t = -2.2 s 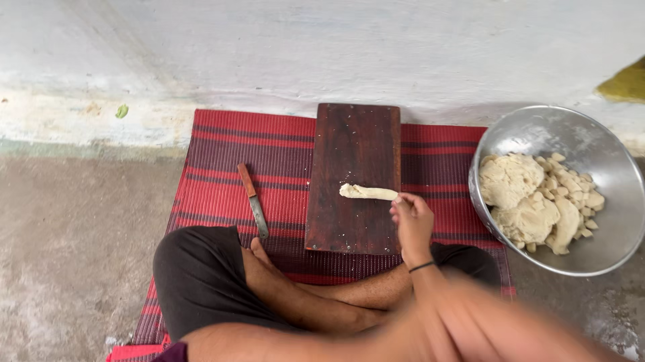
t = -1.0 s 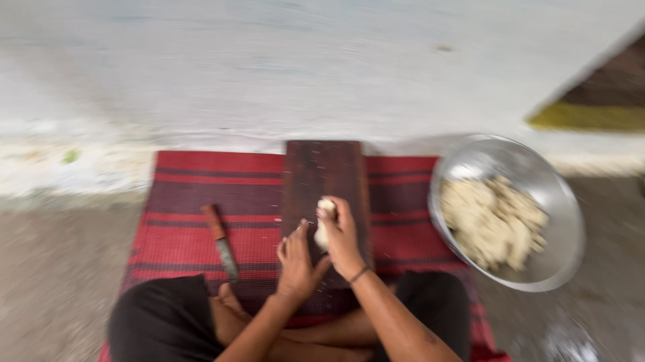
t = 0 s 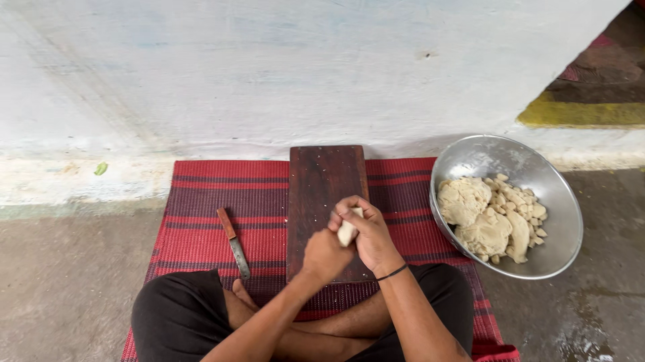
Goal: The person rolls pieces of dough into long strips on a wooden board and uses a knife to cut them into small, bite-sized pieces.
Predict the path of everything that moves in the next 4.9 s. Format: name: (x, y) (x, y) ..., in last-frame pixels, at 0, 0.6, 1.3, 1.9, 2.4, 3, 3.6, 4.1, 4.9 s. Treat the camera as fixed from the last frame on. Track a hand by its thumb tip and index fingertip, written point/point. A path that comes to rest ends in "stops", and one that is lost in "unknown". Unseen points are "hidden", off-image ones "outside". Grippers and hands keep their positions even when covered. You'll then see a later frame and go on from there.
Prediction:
pale dough strip: (349, 228) (334, 246) (324, 211) (321, 248) (324, 212) (332, 227) (320, 231) (327, 234) (330, 240)
left hand: (349, 246)/(346, 247) (334, 248)/(326, 226) (326, 189)/(319, 168) (330, 259)/(326, 235) (323, 217)/(315, 194) (306, 233)/(308, 233) (300, 234)/(294, 224) (326, 233)/(320, 226) (322, 234)/(321, 228)
right hand: (344, 200)/(345, 210) (340, 235)/(341, 230) (327, 179)/(334, 166) (334, 255)/(338, 235) (335, 208)/(337, 191) (350, 222)/(349, 228) (344, 230)/(349, 224) (336, 227)/(333, 219) (332, 229)/(332, 226)

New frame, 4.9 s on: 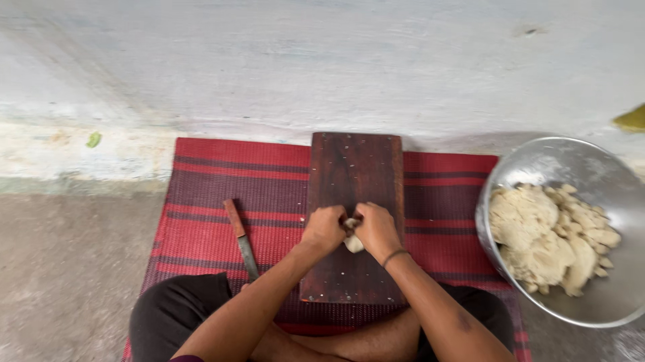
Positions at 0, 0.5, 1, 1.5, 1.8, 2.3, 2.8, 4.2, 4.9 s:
pale dough strip: (353, 236) (368, 231) (361, 224) (360, 235) (357, 225) (355, 228) (341, 245) (335, 220) (348, 248)
left hand: (344, 228)/(343, 221) (358, 251)/(366, 231) (361, 216)/(355, 213) (340, 255)/(350, 243) (354, 228)/(348, 223) (349, 236)/(346, 219) (336, 251)/(335, 238) (305, 225)/(309, 236) (297, 226)/(302, 231)
right hand: (356, 224)/(357, 221) (380, 251)/(373, 230) (369, 216)/(371, 215) (369, 249)/(363, 241) (361, 222)/(363, 219) (364, 223)/(362, 215) (344, 249)/(346, 242) (309, 175)/(319, 186) (323, 232)/(335, 210)

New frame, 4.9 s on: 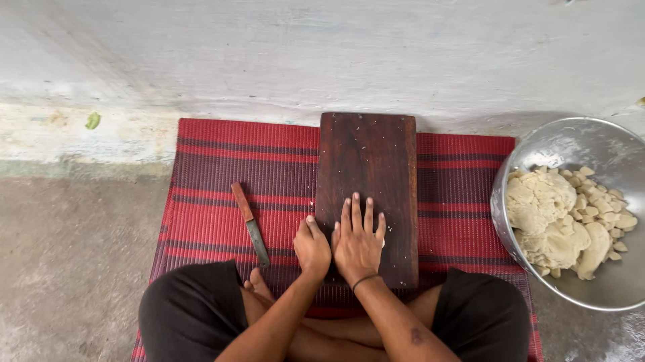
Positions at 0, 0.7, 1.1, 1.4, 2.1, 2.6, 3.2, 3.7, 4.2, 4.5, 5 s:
pale dough strip: (363, 239) (359, 197) (355, 214) (346, 175) (351, 213) (386, 261) (390, 271) (351, 232) (347, 199) (357, 216) (354, 243)
left hand: (310, 218)/(314, 222) (311, 213)/(317, 225) (309, 214)/(314, 223) (310, 212)/(314, 225) (344, 234)/(324, 204) (395, 256)/(380, 260) (398, 263)/(391, 263) (367, 247)/(364, 212) (358, 164)/(348, 134) (358, 198)/(352, 168) (354, 258)/(354, 228)
right hand: (337, 224)/(349, 201) (327, 177)/(339, 155) (334, 217)/(340, 191) (323, 143)/(331, 116) (341, 215)/(348, 205) (433, 202)/(418, 243) (420, 208)/(422, 260) (383, 213)/(378, 207) (367, 145)/(369, 138) (359, 175)/(363, 157) (361, 248)/(373, 223)

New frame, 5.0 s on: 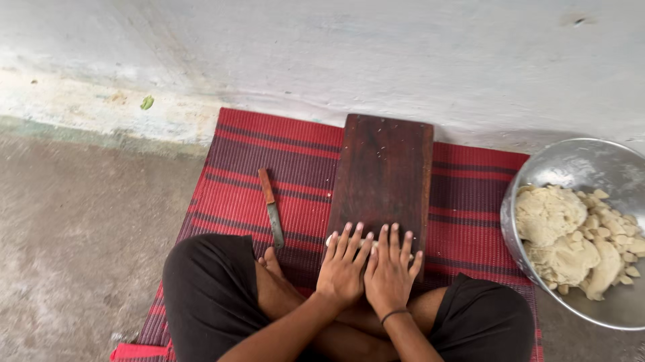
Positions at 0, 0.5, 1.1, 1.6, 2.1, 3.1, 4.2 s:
pale dough strip: (367, 244) (375, 197) (376, 186) (371, 195) (366, 231) (394, 246) (368, 209)
left hand: (365, 260)/(368, 230) (368, 150)/(353, 125) (372, 157)/(357, 129) (370, 194)/(354, 167) (336, 234)/(349, 215) (401, 254)/(401, 234) (278, 192)/(280, 197)
right hand: (373, 250)/(387, 227) (387, 150)/(401, 135) (381, 152)/(401, 132) (377, 188)/(391, 166) (384, 236)/(386, 223) (482, 186)/(453, 222) (401, 230)/(396, 227)

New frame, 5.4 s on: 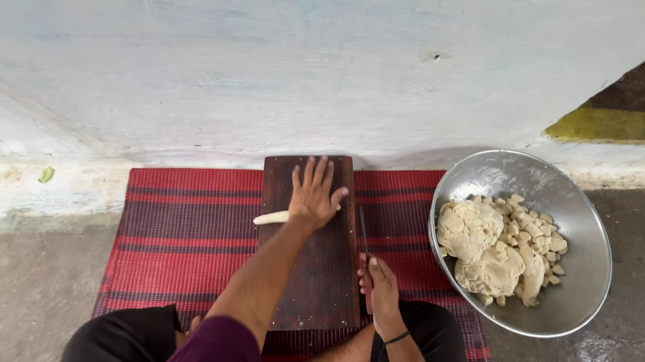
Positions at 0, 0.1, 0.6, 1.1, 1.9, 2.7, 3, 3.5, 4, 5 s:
pale dough strip: (294, 215) (296, 228) (302, 238) (301, 242) (303, 243) (301, 240) (302, 241) (304, 241) (303, 242) (297, 246)
wooden-handled knife: (366, 257) (367, 259) (346, 261) (340, 263) (336, 269) (327, 271) (318, 263) (314, 267) (312, 274) (295, 282)
left hand: (346, 189)/(331, 161) (348, 214)/(328, 186) (329, 237)/(332, 232) (331, 238)/(333, 236) (324, 240)/(326, 239) (317, 236)/(317, 234) (308, 238)/(311, 234) (300, 241)/(302, 238) (292, 245)/(292, 240) (282, 245)/(283, 242)
right hand: (370, 259)/(361, 263) (363, 258)/(361, 264) (345, 273)/(354, 245) (340, 275)/(346, 247) (334, 271)/(339, 244) (330, 285)/(335, 257) (321, 273)/(325, 246) (319, 283)/(322, 253) (317, 295)/(320, 264) (301, 297)/(302, 266)

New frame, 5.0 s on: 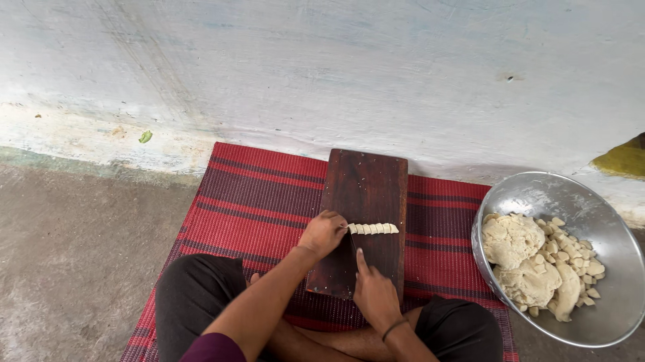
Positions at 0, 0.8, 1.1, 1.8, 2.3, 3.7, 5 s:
pale dough strip: (359, 229) (361, 233) (361, 232) (358, 229) (366, 231) (366, 244) (571, 225)
wooden-handled knife: (359, 257) (350, 250) (348, 256) (345, 256) (346, 251) (410, 243) (429, 235)
left hand: (344, 227)/(344, 225) (331, 230)/(332, 227) (329, 231)/(330, 228) (319, 235)/(317, 222) (329, 230)/(332, 227) (364, 257)/(357, 222) (365, 254)/(372, 241)
right hand: (357, 275)/(361, 248) (346, 267)/(349, 240) (344, 272)/(348, 246) (341, 274)/(346, 248) (340, 263)/(345, 238) (378, 248)/(369, 223) (567, 306)/(590, 300)

